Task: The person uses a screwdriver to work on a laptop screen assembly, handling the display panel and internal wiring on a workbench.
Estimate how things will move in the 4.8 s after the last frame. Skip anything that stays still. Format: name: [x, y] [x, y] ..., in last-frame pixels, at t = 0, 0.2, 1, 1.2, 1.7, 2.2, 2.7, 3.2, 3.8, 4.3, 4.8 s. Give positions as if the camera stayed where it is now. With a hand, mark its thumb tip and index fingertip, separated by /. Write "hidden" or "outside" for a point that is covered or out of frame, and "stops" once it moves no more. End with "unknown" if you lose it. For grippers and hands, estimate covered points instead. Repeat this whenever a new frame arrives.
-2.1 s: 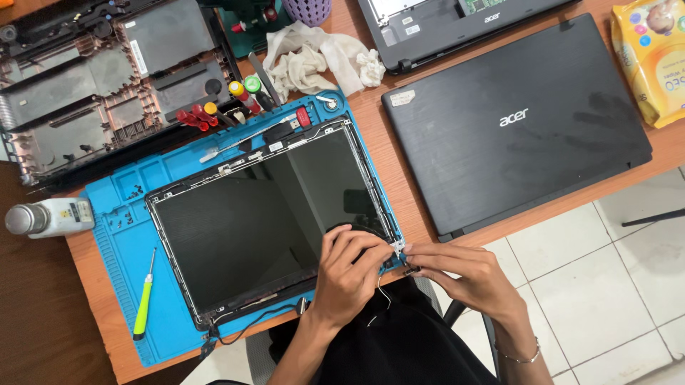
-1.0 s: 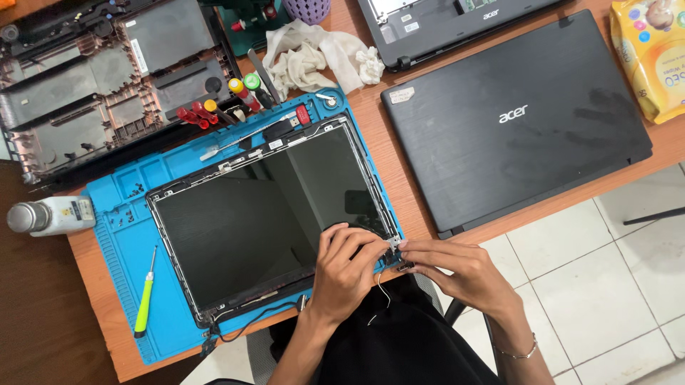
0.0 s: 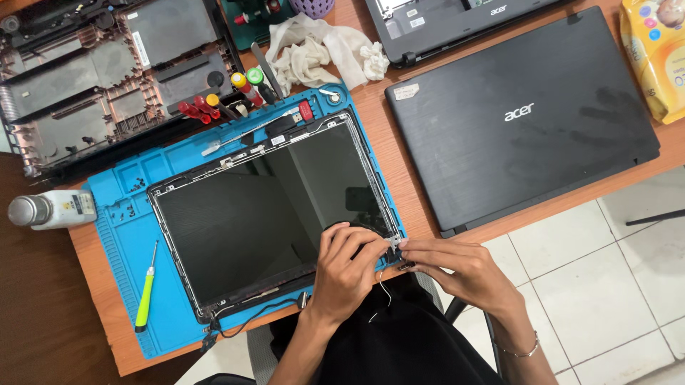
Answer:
left hand: [378, 250]/[385, 243] [378, 250]/[385, 243] [377, 251]/[383, 242] [376, 251]/[381, 241] [360, 250]/[373, 238] [369, 246]/[380, 242] [373, 253]/[378, 242] [374, 256]/[379, 242] [378, 261]/[385, 240] [370, 256]/[383, 241] [365, 259]/[382, 240]
right hand: [415, 268]/[407, 251] [413, 268]/[406, 251] [410, 273]/[403, 254] [409, 273]/[402, 255] [409, 273]/[404, 255] [413, 271]/[407, 256] [405, 274]/[399, 257] [407, 273]/[401, 256] [406, 273]/[402, 257] [399, 245]/[397, 225] [393, 241]/[388, 208]

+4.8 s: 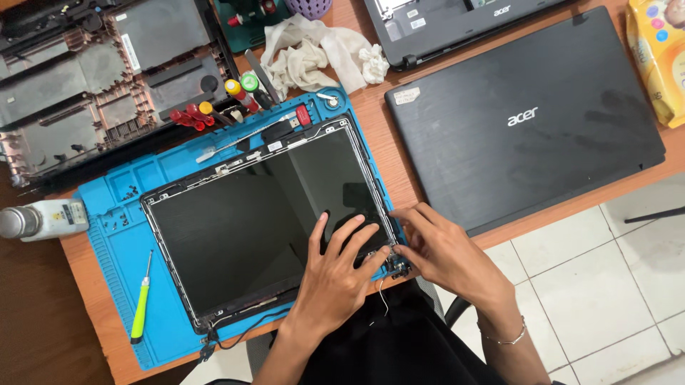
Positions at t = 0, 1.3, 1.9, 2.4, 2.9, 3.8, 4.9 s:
lime green screwdriver: [141, 307] [141, 307] [141, 307] [150, 303] [154, 301] [247, 270] [267, 239]
left hand: [369, 268]/[385, 250] [339, 170]/[333, 132] [194, 260]/[192, 257] [151, 304]/[146, 301] [154, 303]/[147, 300] [249, 276]/[244, 266] [271, 248]/[265, 234]
right hand: [397, 251]/[392, 216] [372, 226]/[367, 185] [322, 225]/[315, 190] [296, 239]/[290, 203] [296, 239]/[290, 205] [315, 249]/[313, 227] [336, 222]/[331, 210]

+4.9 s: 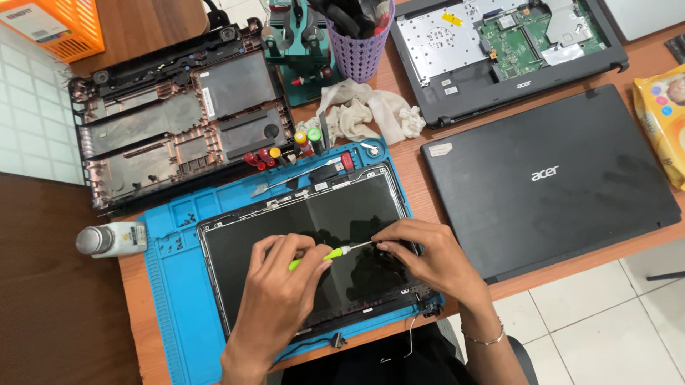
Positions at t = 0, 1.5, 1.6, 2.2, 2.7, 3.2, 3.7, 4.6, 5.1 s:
lime green screwdriver: [324, 257] [354, 159] [358, 157] [368, 153] [367, 155] [372, 168] [370, 171] [361, 166] hidden
left hand: [329, 265]/[325, 252] [354, 171]/[360, 164] [360, 168]/[365, 160] [363, 168]/[370, 158] [369, 167]/[373, 159] [376, 178]/[381, 170] [371, 181]/[377, 174] [384, 175]/[371, 167] [362, 164]/[370, 150]
right hand: [382, 248]/[377, 236] [386, 204]/[389, 173] [386, 205]/[390, 172] [389, 201]/[392, 169] [394, 189]/[403, 165] [398, 186]/[400, 177] [392, 191]/[401, 185] [390, 197]/[398, 175] [390, 197]/[397, 171]

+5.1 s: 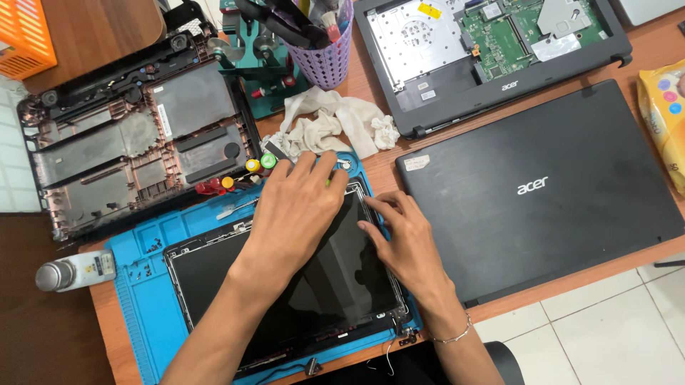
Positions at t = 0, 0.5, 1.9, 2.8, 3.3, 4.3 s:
left hand: [323, 197]/[331, 182] [327, 195]/[334, 179] [334, 177]/[329, 171] [332, 186]/[332, 174] [332, 188]/[333, 176] [339, 274]/[348, 260]
right hand: [361, 224]/[367, 196] [362, 224]/[365, 196] [361, 225]/[366, 196] [363, 225]/[366, 196] [362, 225]/[366, 196] [374, 257]/[377, 245]

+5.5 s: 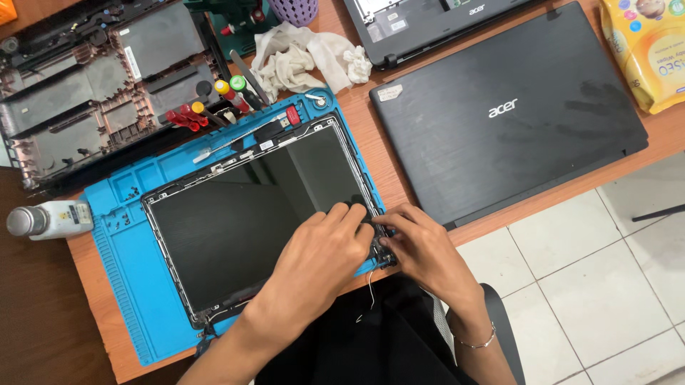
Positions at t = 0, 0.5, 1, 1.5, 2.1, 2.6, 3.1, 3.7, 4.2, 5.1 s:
lime green screwdriver: hidden hidden hidden [345, 243] [266, 263] [141, 277] [93, 274] [76, 250] [80, 232] [85, 238]
left hand: [341, 256]/[353, 240] [354, 254]/[352, 242] [366, 260]/[365, 246] [336, 262]/[343, 244] [272, 269]/[264, 262] [137, 285]/[135, 275] [92, 281]/[90, 270] [77, 255]/[71, 246] [85, 231]/[79, 223] [76, 241]/[78, 239]
right hand: [383, 240]/[375, 221] [383, 242]/[375, 220] [386, 240]/[377, 219] [386, 235]/[377, 216] [342, 240]/[336, 219] [211, 244]/[208, 223] [130, 233]/[120, 219] [133, 222]/[124, 214] [128, 220]/[121, 206] [133, 207]/[131, 196]

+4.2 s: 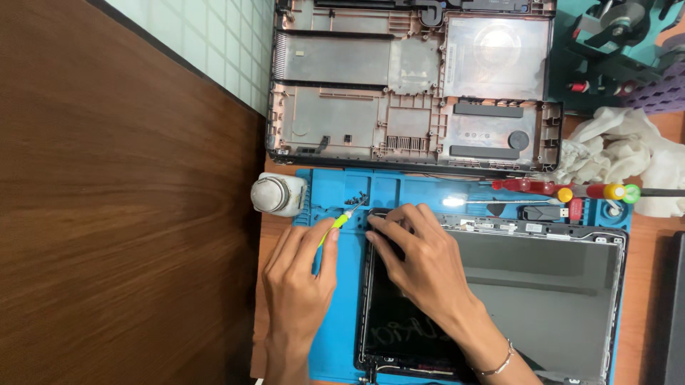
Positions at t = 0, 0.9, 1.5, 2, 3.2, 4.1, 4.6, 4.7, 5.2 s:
lime green screwdriver: [329, 231] [360, 267] [434, 309] [526, 349] hidden hidden hidden hidden hidden
left hand: [334, 233]/[332, 220] [351, 267]/[349, 261] [429, 307]/[422, 300] [529, 347]/[520, 337] outside outside outside outside outside
right hand: [372, 238]/[372, 218] [406, 244]/[409, 229] [482, 285]/[489, 274] [553, 326]/[561, 318] [643, 321]/[672, 293] [638, 309]/[665, 285] [638, 309]/[665, 285] [639, 309]/[666, 285] [635, 308]/[658, 282]

